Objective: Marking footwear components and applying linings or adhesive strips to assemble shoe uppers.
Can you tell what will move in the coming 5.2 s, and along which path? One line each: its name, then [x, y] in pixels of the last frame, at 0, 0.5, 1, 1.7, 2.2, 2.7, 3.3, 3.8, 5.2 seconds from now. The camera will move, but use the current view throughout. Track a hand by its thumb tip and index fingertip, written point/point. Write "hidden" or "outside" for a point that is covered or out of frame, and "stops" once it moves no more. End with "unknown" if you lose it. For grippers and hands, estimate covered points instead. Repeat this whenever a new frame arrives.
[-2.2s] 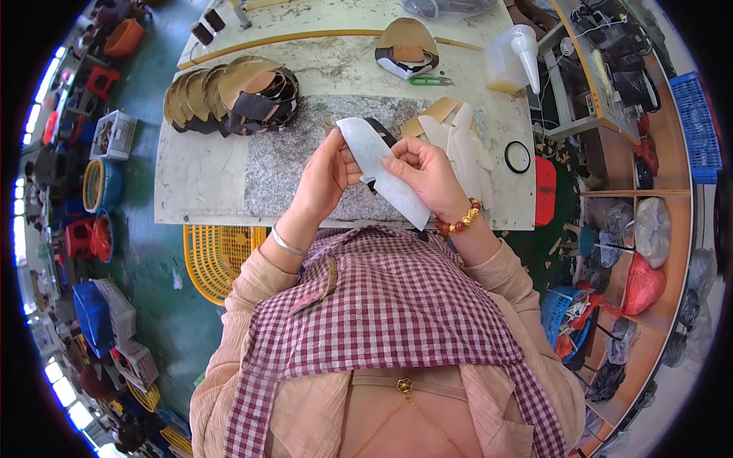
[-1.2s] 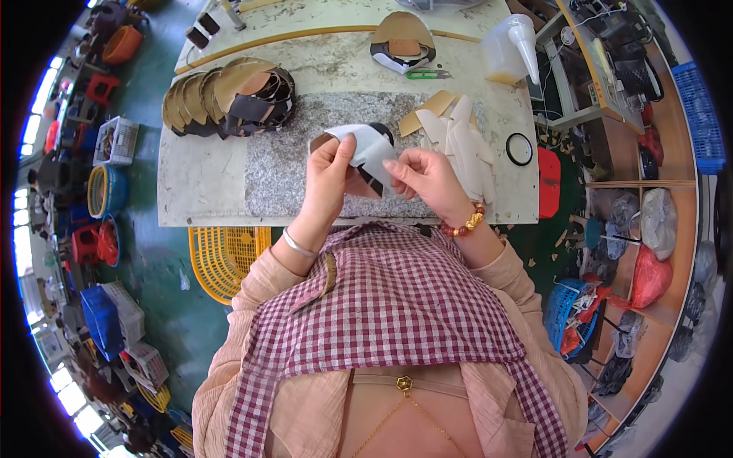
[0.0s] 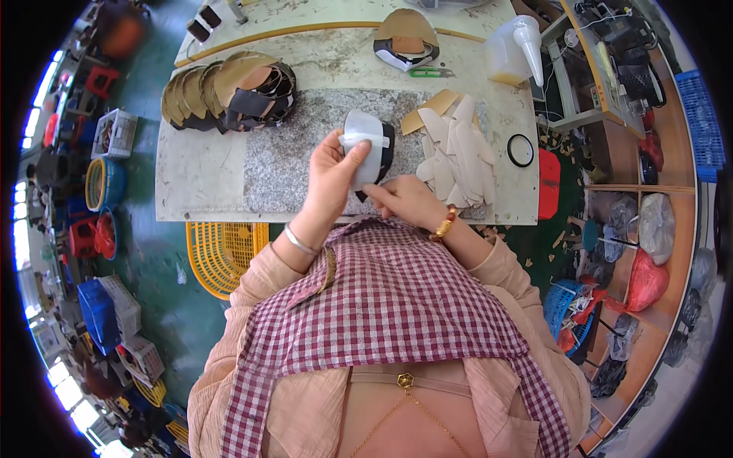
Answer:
tan and black shoe upper: [378, 155] [392, 167] [395, 145] [402, 42] stops
white adhesive lining strip: [363, 147] [385, 153] [380, 132] [386, 60] stops
white adhesive lining strip: hidden hidden hidden [469, 154] [400, 138] [368, 154] [388, 172] [387, 178] [377, 177]
left hand: [364, 147]/[362, 134] [363, 188]/[365, 183] [361, 141]/[367, 135] [364, 198]/[365, 186] [416, 195]/[437, 186] [381, 183]/[395, 169] [380, 183]/[387, 166] [380, 189]/[388, 173] [367, 181]/[370, 178]
right hand: [373, 205]/[383, 208] [401, 133]/[390, 130] [379, 121]/[379, 117] [467, 163]/[480, 152] [410, 153]/[404, 152] [406, 179]/[394, 175] [393, 181]/[389, 172] [396, 186]/[391, 178] [381, 190]/[378, 180]

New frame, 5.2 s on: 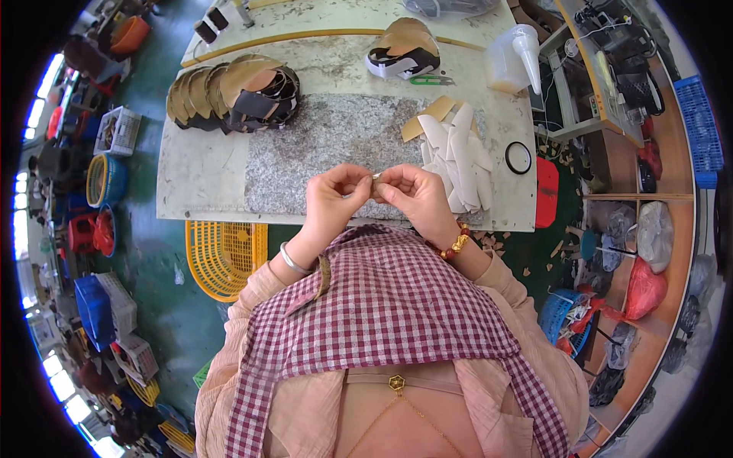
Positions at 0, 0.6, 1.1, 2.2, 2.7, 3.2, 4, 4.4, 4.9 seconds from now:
tan and black shoe upper: [260, 93] [260, 93] [260, 93] [263, 90] [303, 123] [314, 132] [344, 173] [356, 183] [344, 144]
white adhesive lining strip: [376, 179] [369, 177] [348, 169] [424, 196] [435, 191] [447, 201] [392, 187] [384, 171] [392, 165]
tan and black shoe upper: hidden hidden hidden hidden [336, 106] [349, 95] stops
tan backing paper: hidden [382, 179] [418, 204] hidden hidden hidden hidden hidden hidden
left hand: [365, 183]/[369, 179] [358, 174]/[363, 173] [303, 151]/[306, 146] [257, 110]/[258, 114] [352, 137]/[347, 132] [351, 172]/[350, 173] [360, 151]/[363, 154] [333, 161]/[348, 169] [333, 140]/[345, 125]
right hand: [380, 191]/[377, 181] [386, 183]/[385, 180] [450, 223]/[451, 225] [423, 182]/[423, 169] [439, 179]/[440, 170] [452, 188]/[453, 182] [398, 178]/[385, 156] [388, 160]/[379, 137] [396, 142]/[400, 134]

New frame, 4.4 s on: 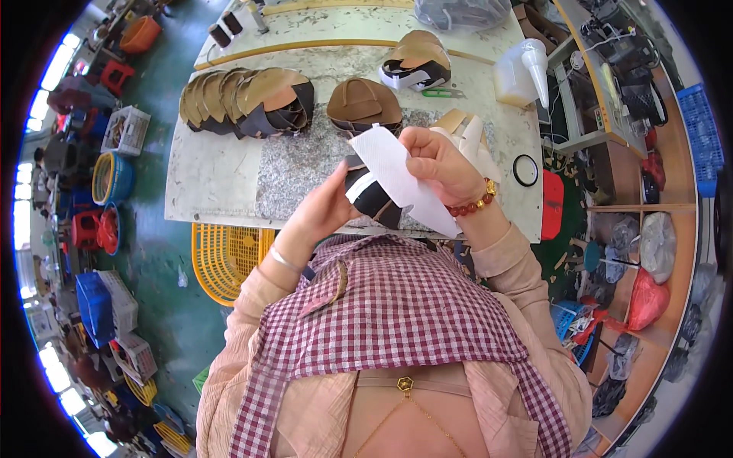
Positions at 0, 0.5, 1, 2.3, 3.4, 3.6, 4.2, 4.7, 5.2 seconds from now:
tan and black shoe upper: [371, 192] [360, 154] [369, 163] [378, 168] [391, 172] [390, 172] [420, 61] [418, 72] [418, 72]
white adhesive lining strip: [402, 181] [408, 175] [398, 182] [389, 175] [383, 167] [379, 162] [409, 77] [399, 88] [399, 88]
white adhesive lining strip: hidden hidden hidden hidden hidden hidden hidden [466, 167] [428, 172]
left hand: [350, 170]/[365, 178] [352, 149]/[363, 135] [341, 124]/[383, 138] [371, 154]/[385, 159] [375, 173]/[379, 168] [377, 169]/[383, 164] [362, 208]/[363, 203] [404, 199]/[408, 188] [428, 213]/[444, 203]
right hand: [406, 170]/[398, 148] [414, 153]/[417, 146] [393, 163]/[397, 158] [397, 184]/[406, 200] [391, 156]/[384, 154] [381, 153]/[376, 151] [425, 73]/[433, 63] [466, 167]/[479, 159] [423, 168]/[418, 174]

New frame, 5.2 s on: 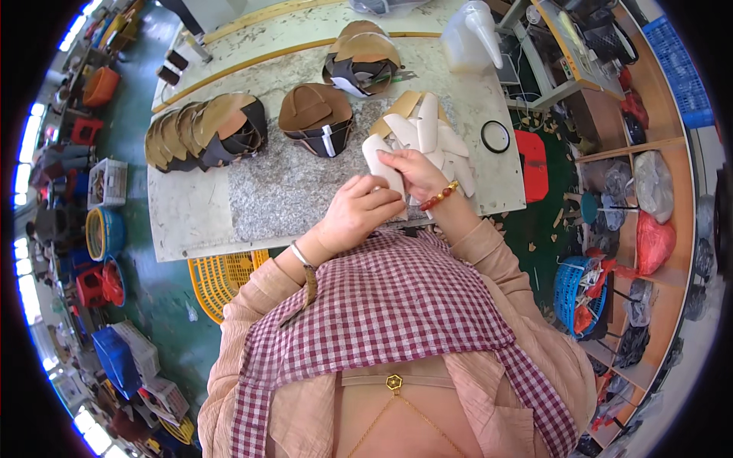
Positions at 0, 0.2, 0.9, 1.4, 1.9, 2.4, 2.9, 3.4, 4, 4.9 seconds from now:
tan and black shoe upper: [316, 117] [316, 117] [316, 117] [316, 117] [316, 117] [316, 117] [316, 117] [316, 117] [316, 117] [242, 121]
white adhesive lining strip: [384, 164] [358, 170] [334, 183] [325, 182] [353, 187] [353, 187] [310, 171] [369, 189] [413, 186] [408, 186]
tan backing paper: hidden hidden hidden hidden hidden [380, 215] [355, 189] hidden hidden hidden
left hand: [389, 207]/[401, 193] [354, 187]/[360, 169] [333, 204]/[337, 183] [337, 203]/[345, 182] [343, 208]/[349, 183] [347, 206]/[355, 188] [282, 167]/[290, 159] [345, 157]/[355, 152] [386, 152]/[396, 149] [225, 117]/[231, 112]
right hand: [381, 159]/[378, 166] [378, 164]/[371, 170] [349, 188]/[337, 187] [358, 192]/[347, 191] [360, 193]/[349, 192] [364, 190]/[355, 188] [382, 208]/[376, 205] [421, 180]/[414, 174] [412, 184]/[405, 175] [410, 186]/[415, 181]

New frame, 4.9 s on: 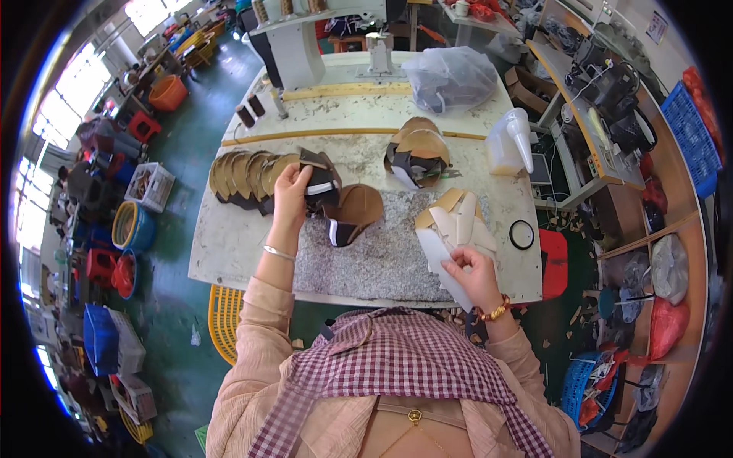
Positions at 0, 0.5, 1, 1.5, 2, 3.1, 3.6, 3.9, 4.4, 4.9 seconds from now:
tan and black shoe upper: [317, 181] [379, 250] [372, 264] [368, 262] [374, 252] [376, 236] [391, 245] [399, 257] [423, 143] [420, 159]
white adhesive lining strip: [444, 266] [403, 245] [394, 267] [391, 269] [398, 265] [389, 247] [396, 243] [396, 249] [415, 164] [409, 178]
left hand: [303, 173]/[308, 170] [357, 248]/[363, 238] [374, 259]/[386, 241] [384, 249]/[390, 242] [389, 253]/[395, 256] [395, 254]/[391, 242] [389, 254]/[393, 248] [387, 248]/[396, 242] [378, 282]/[382, 274] [394, 273]/[398, 264]
right hand: [446, 266]/[450, 263] [401, 242]/[404, 237] [405, 258]/[406, 253] [405, 257]/[409, 254] [404, 252]/[415, 253] [403, 236]/[393, 238] [411, 232]/[405, 229] [403, 232]/[399, 227] [423, 163]/[428, 158] [469, 230]/[471, 222]

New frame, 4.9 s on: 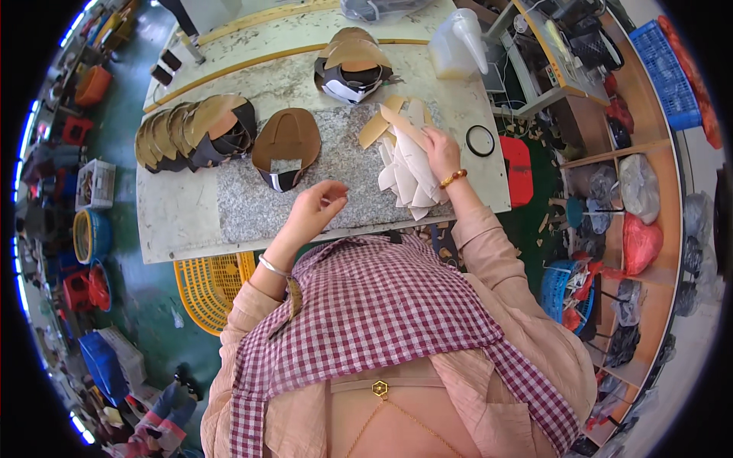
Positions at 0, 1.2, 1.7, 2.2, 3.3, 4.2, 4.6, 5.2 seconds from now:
tan and black shoe upper: [286, 148] [286, 148] [286, 148] [286, 148] [293, 159] [321, 161] [327, 165] [314, 166]
white adhesive lining strip: [408, 129] [312, 185] [358, 181] [338, 177] [389, 191] [353, 183] [351, 184] [345, 191]
left hand: [341, 202]/[344, 191] [340, 187]/[352, 179] [348, 195]/[353, 184] [309, 171]/[315, 166] [301, 192]/[304, 180] [325, 174]/[337, 150] [330, 167]/[339, 149] [331, 170]/[337, 179]
right hand: [421, 142]/[421, 133] [366, 185]/[356, 180] [362, 185]/[356, 184] [382, 192]/[386, 200] [389, 183]/[389, 174] [353, 167]/[357, 160] [353, 170]/[357, 163] [353, 175]/[364, 171]

